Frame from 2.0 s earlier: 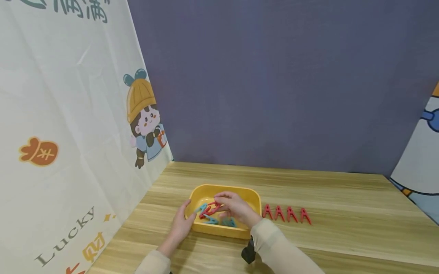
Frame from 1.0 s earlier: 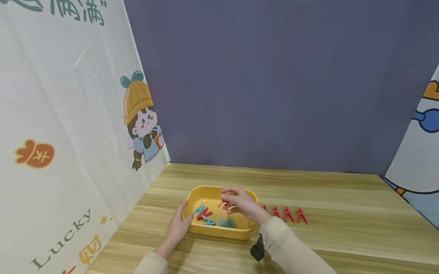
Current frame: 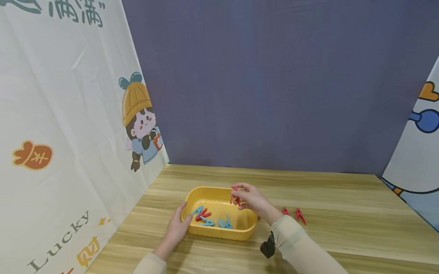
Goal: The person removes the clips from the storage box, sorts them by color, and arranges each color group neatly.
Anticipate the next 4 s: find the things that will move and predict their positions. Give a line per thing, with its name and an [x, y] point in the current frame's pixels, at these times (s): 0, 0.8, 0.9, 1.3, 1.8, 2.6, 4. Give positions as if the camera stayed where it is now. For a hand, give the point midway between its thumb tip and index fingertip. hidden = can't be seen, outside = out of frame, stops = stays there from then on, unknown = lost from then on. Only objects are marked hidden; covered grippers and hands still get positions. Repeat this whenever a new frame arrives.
red plastic clip: [235, 197] [248, 191] [249, 190] [256, 188] [264, 186] [274, 185] [297, 189]
right hand: [233, 191] [246, 186] [248, 185] [255, 183] [263, 180] [274, 179] [299, 182]

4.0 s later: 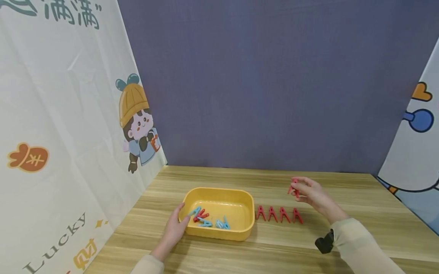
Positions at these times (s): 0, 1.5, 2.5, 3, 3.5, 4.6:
red plastic clip: [294, 189] [307, 200] [309, 211] [309, 214] stops
right hand: [296, 182] [308, 196] [309, 210] [310, 213] [312, 214] [310, 200]

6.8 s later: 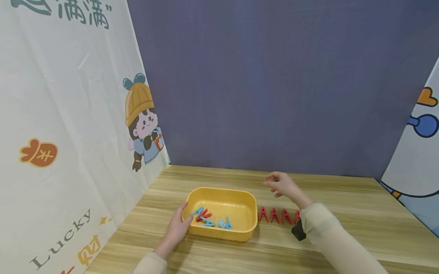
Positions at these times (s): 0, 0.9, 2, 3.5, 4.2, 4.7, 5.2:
right hand: [267, 182] [255, 183] [235, 191] [210, 208] [205, 213] [207, 220] [207, 223]

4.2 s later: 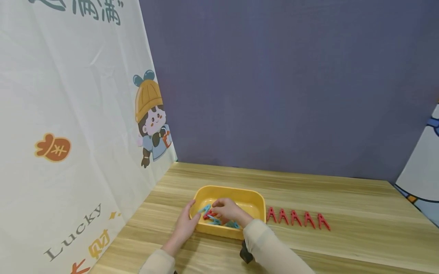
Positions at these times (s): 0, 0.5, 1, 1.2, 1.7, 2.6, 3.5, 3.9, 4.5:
red plastic clip: [210, 215] [210, 215] [214, 217] [216, 216] [223, 203] [229, 201] [237, 198] [242, 195] [251, 193]
right hand: [213, 211] [215, 219] [215, 222] [215, 221] [218, 206] [228, 204] [237, 200] [242, 198] [251, 196]

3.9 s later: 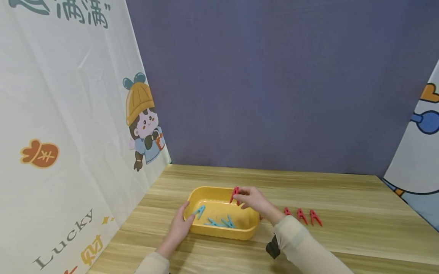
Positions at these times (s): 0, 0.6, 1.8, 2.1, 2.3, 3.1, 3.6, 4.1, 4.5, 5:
red plastic clip: [235, 195] [244, 192] [265, 189] [269, 190] [271, 189] [284, 189] [293, 190] [302, 193] [308, 195] [316, 198]
right hand: [235, 198] [244, 195] [265, 191] [270, 192] [272, 191] [286, 188] [295, 189] [304, 192] [311, 192] [320, 197]

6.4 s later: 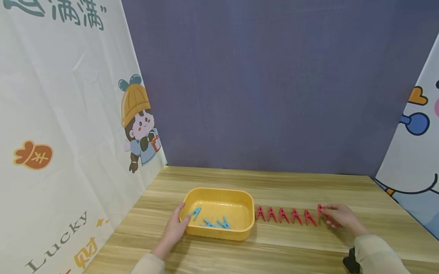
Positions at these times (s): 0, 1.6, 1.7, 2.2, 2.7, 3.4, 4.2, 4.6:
right hand: [327, 212] [328, 216] [328, 214] [316, 201] [311, 197] [303, 191] [294, 188] [290, 187]

